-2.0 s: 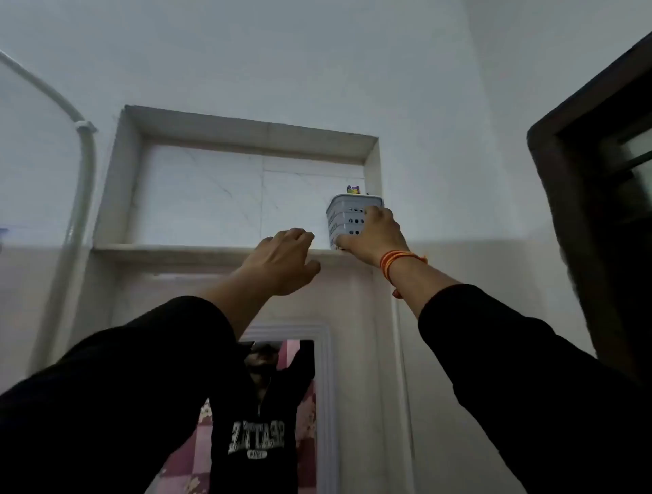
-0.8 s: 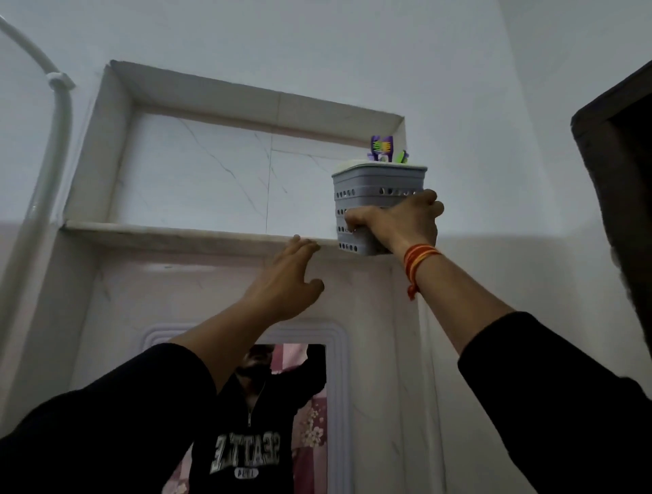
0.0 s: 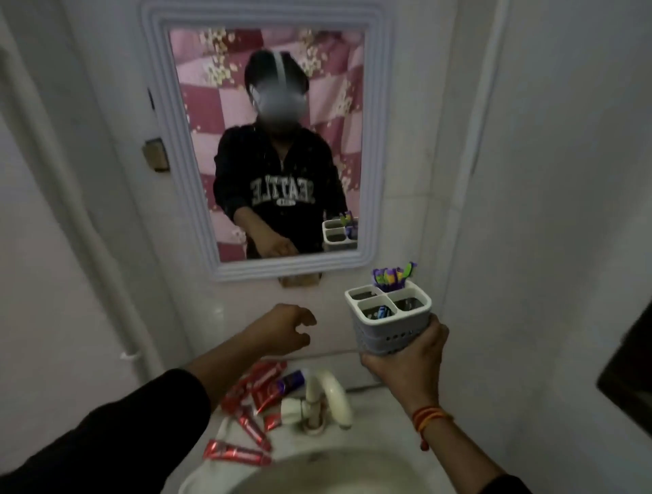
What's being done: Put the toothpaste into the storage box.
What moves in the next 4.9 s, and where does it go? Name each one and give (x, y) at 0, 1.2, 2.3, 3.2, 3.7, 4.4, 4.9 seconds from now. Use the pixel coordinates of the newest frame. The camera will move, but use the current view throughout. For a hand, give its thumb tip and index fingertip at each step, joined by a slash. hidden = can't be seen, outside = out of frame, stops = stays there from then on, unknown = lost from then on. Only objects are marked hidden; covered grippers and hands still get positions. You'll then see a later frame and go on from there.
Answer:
gray storage box with white divided top: (389, 319) (373, 399) (373, 397) (371, 395) (381, 406) (372, 396) (372, 396)
red and purple toothpaste tube: (279, 390) (321, 345) hidden hidden hidden hidden hidden
small red toothpaste tube: (273, 421) (273, 421) (273, 421) (305, 365) (385, 374) hidden hidden
large red toothpaste tube: (248, 387) (248, 387) (248, 387) (248, 387) (248, 387) (265, 376) (276, 369)
left hand: (308, 337)/(312, 319) (322, 357)/(320, 334) (296, 369)/(304, 368) (298, 353)/(303, 356) (387, 353)/(377, 364) (277, 374)/(283, 362) (272, 374)/(279, 357)
right hand: (363, 356)/(417, 315) (361, 430)/(382, 393) (369, 404)/(380, 385) (353, 419)/(376, 396) (360, 430)/(380, 389) (376, 410)/(377, 387) (362, 438)/(378, 393)

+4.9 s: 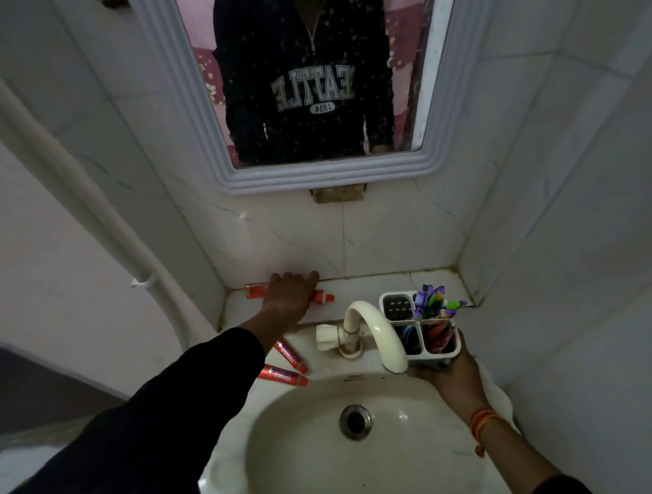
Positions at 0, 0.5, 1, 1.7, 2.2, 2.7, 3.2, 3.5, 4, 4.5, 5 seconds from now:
large red toothpaste tube: (309, 296) (388, 290) (441, 356) hidden hidden hidden hidden hidden hidden hidden hidden
small red toothpaste tube: (289, 355) (289, 355) (289, 355) (294, 358) (310, 300) (414, 326) hidden hidden hidden hidden hidden
small red toothpaste tube: (281, 376) (281, 376) (281, 376) (281, 376) (281, 376) (281, 376) (281, 376) (281, 376) (289, 336) (401, 283) hidden
left hand: (304, 298)/(310, 280) (376, 270)/(371, 250) (438, 335)/(412, 319) (295, 339)/(282, 324) (321, 294)/(312, 293) (428, 314)/(408, 312) (398, 297)/(396, 298) (290, 352)/(297, 338) (298, 346)/(291, 320) (401, 269)/(402, 261) (335, 283)/(332, 279)

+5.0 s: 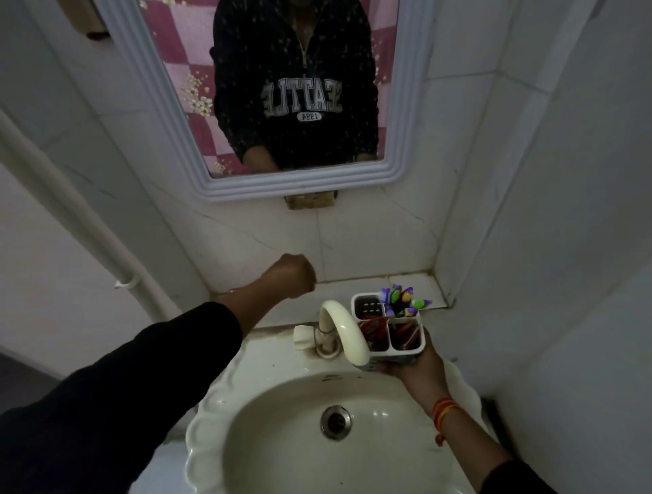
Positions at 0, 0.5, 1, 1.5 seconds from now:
slim red toothpaste tube: (252, 303) (257, 303) (340, 270) (374, 306)
left hand: (311, 285)/(310, 282) (271, 299)/(273, 292) (340, 278)/(345, 266) (384, 268)/(366, 283)

